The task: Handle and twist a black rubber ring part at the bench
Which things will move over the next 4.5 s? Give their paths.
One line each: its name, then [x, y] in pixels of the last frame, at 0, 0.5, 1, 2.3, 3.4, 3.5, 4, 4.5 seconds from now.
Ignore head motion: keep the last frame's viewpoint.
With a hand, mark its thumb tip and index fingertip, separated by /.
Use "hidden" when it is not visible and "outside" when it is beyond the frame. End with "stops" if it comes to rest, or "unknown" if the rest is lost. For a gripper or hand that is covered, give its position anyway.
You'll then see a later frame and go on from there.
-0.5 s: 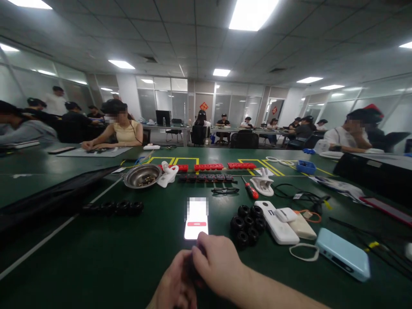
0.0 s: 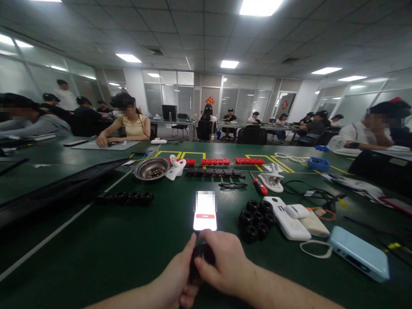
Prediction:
black rubber ring: [202, 256] [195, 251] [196, 244] [198, 244] [201, 261] [203, 263] [202, 264] [208, 264]
left hand: [198, 235]/[206, 263] [191, 225]/[196, 252] [187, 225]/[193, 238] [193, 226]/[202, 241] [194, 243]/[217, 257] [195, 245]/[216, 262] [199, 245]/[213, 265] [204, 247]/[218, 264]
right hand: [195, 258]/[198, 251] [189, 263]/[195, 249] [197, 257]/[192, 237] [199, 264]/[196, 227] [200, 283]/[195, 247] [207, 288]/[201, 242] [204, 281]/[208, 241] [201, 286]/[207, 250]

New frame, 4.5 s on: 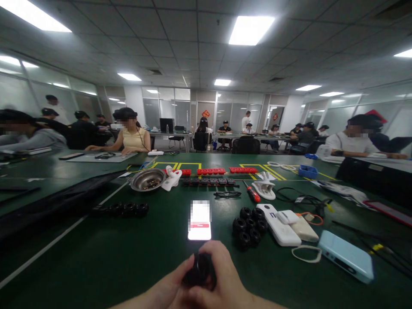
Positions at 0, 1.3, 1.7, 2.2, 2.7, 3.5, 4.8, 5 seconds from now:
black rubber ring: [201, 269] [199, 263] [195, 263] [196, 267] [195, 280] [194, 272] stops
left hand: [198, 253]/[211, 270] [194, 249]/[208, 267] [192, 248]/[206, 267] [194, 251]/[207, 269] [198, 259]/[211, 261] [195, 250]/[210, 263] stops
right hand: [194, 291]/[200, 255] [196, 291]/[199, 243] [198, 280]/[200, 240] [196, 288]/[198, 243] [190, 306]/[185, 263] [196, 301]/[195, 249] [202, 295]/[196, 251] [197, 291]/[198, 250]

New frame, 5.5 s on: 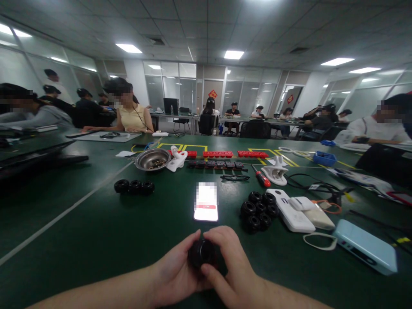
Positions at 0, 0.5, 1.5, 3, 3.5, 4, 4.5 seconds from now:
right hand: [211, 267]/[205, 240] [214, 268]/[202, 239] [213, 275]/[205, 237] [205, 271]/[207, 231] [205, 274]/[205, 238] [205, 271]/[201, 247] [203, 272]/[201, 247]

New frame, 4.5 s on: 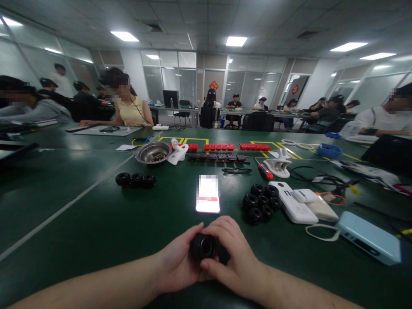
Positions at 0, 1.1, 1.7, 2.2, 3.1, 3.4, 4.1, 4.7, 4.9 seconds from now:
right hand: [205, 262]/[203, 238] [207, 270]/[207, 229] [209, 260]/[205, 236] [218, 261]/[207, 234] [221, 252]/[205, 235] [213, 255]/[206, 238] [219, 257]/[209, 231] [213, 258]/[208, 232] [216, 258]/[202, 246]

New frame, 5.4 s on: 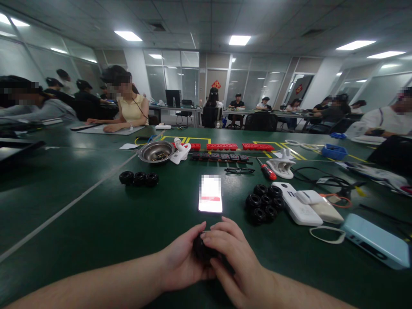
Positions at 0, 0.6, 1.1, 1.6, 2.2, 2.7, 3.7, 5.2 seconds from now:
left hand: [208, 224]/[221, 235] [205, 220]/[219, 234] [205, 233]/[215, 234] [205, 226]/[216, 232] [207, 227]/[216, 238] [206, 222]/[215, 238] stops
right hand: [221, 264]/[205, 244] [216, 270]/[208, 233] [212, 266]/[214, 225] [212, 260]/[214, 223] [217, 256]/[207, 232] [208, 259]/[208, 237] [212, 258]/[208, 223] [209, 256]/[209, 234]

